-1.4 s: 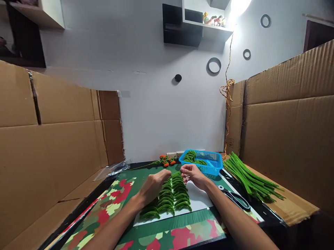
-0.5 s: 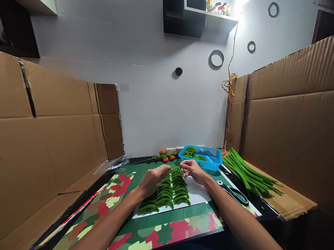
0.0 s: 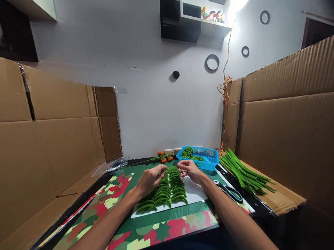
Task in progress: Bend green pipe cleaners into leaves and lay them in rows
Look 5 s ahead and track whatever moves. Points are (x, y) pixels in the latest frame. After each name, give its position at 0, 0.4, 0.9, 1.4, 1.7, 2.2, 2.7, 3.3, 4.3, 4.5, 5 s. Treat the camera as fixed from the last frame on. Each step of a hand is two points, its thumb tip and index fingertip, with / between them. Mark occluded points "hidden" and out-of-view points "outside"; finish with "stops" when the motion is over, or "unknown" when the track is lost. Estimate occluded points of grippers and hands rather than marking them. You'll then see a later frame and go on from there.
short green pipe cleaner leaf: hidden hidden (179, 167) (175, 167) (175, 168) (174, 171) (174, 172) (173, 175) (170, 176) (170, 176) (174, 172)
left hand: (165, 171)/(166, 172) (168, 172)/(168, 173) (169, 173)/(169, 174) (171, 175)/(171, 176) (172, 177)/(172, 178) (172, 179)/(173, 179) (172, 176)/(173, 177) (172, 175)/(172, 176) (170, 173)/(169, 177) (169, 171)/(168, 175) (174, 175)/(171, 179)
right hand: (178, 164)/(178, 167) (178, 165)/(180, 168) (178, 164)/(181, 170) (175, 169)/(174, 170) (173, 171)/(173, 170) (173, 172)/(172, 171) (174, 173)/(172, 173) (176, 178)/(174, 183) (174, 182)/(169, 182) (173, 184)/(167, 185) (173, 172)/(172, 174)

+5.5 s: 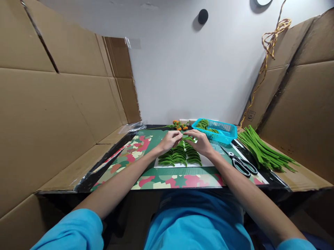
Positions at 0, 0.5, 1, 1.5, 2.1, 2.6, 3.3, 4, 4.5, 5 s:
left hand: (185, 134)/(180, 140) (186, 134)/(182, 140) (188, 135)/(185, 133) stops
right hand: (185, 139)/(182, 134) (185, 137)/(184, 136) (186, 137)/(185, 135) (185, 137)/(185, 135) (185, 138)/(186, 137) (185, 136)/(186, 140) (186, 133)/(189, 139) (188, 131)/(190, 140) stops

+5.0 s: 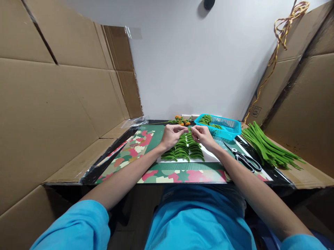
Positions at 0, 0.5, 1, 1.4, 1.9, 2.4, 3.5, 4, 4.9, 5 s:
right hand: (190, 127)/(194, 136) (188, 131)/(190, 133) (191, 130)/(188, 131) (189, 128)/(190, 133) (188, 132)/(187, 134) (191, 132)/(189, 131) (189, 130)/(187, 131) (187, 128)/(190, 136) (188, 132)/(187, 134) (187, 132)/(187, 135)

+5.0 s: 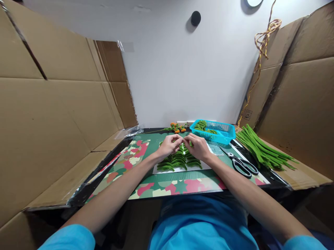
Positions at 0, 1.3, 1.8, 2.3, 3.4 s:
short green pipe cleaner leaf: (184, 140) (184, 140) (184, 140) (184, 141) (205, 136)
left hand: (187, 138)/(183, 142) (186, 140)/(182, 140) (189, 140)/(183, 143) (189, 141)/(182, 145) (176, 135)/(174, 139)
right hand: (184, 140)/(184, 144) (184, 139)/(184, 144) (185, 139)/(186, 145) (186, 139)/(187, 146) (203, 135)/(204, 137)

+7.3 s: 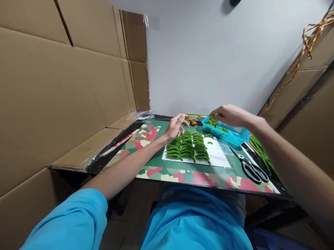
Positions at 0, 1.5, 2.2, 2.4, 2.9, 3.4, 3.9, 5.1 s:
long green pipe cleaner: (205, 115) (216, 118) (205, 127) (205, 127) (204, 131) (205, 130) (209, 128) (209, 128)
left hand: (188, 115)/(190, 118) (199, 128)/(197, 133) (204, 136)/(203, 140) (204, 135)/(202, 140) (205, 142)/(202, 146) (207, 145)/(202, 150) stops
right hand: (212, 117)/(211, 119) (223, 119)/(214, 120) (209, 120)/(203, 121) (207, 119)/(202, 119) (207, 121)/(202, 123) (208, 119)/(201, 120) (215, 116)/(212, 115) (216, 115)/(210, 113)

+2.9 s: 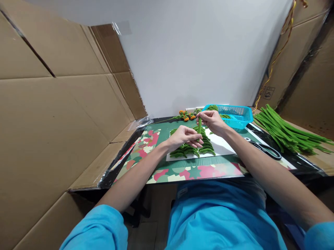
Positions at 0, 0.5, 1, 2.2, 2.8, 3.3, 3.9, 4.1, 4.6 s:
long green pipe cleaner: (200, 124) (200, 124) (202, 121) (203, 120) (199, 122) (193, 122) stops
left hand: (203, 135)/(201, 140) (205, 139)/(201, 144) (205, 138)/(202, 143) (205, 141)/(201, 145) (193, 129)/(190, 135) (186, 120)/(183, 129) (183, 119)/(182, 126) stops
right hand: (199, 114)/(197, 117) (201, 112)/(194, 114) (206, 107)/(203, 107) (206, 106)/(201, 105) (207, 118)/(204, 117) (202, 123)/(202, 120) stops

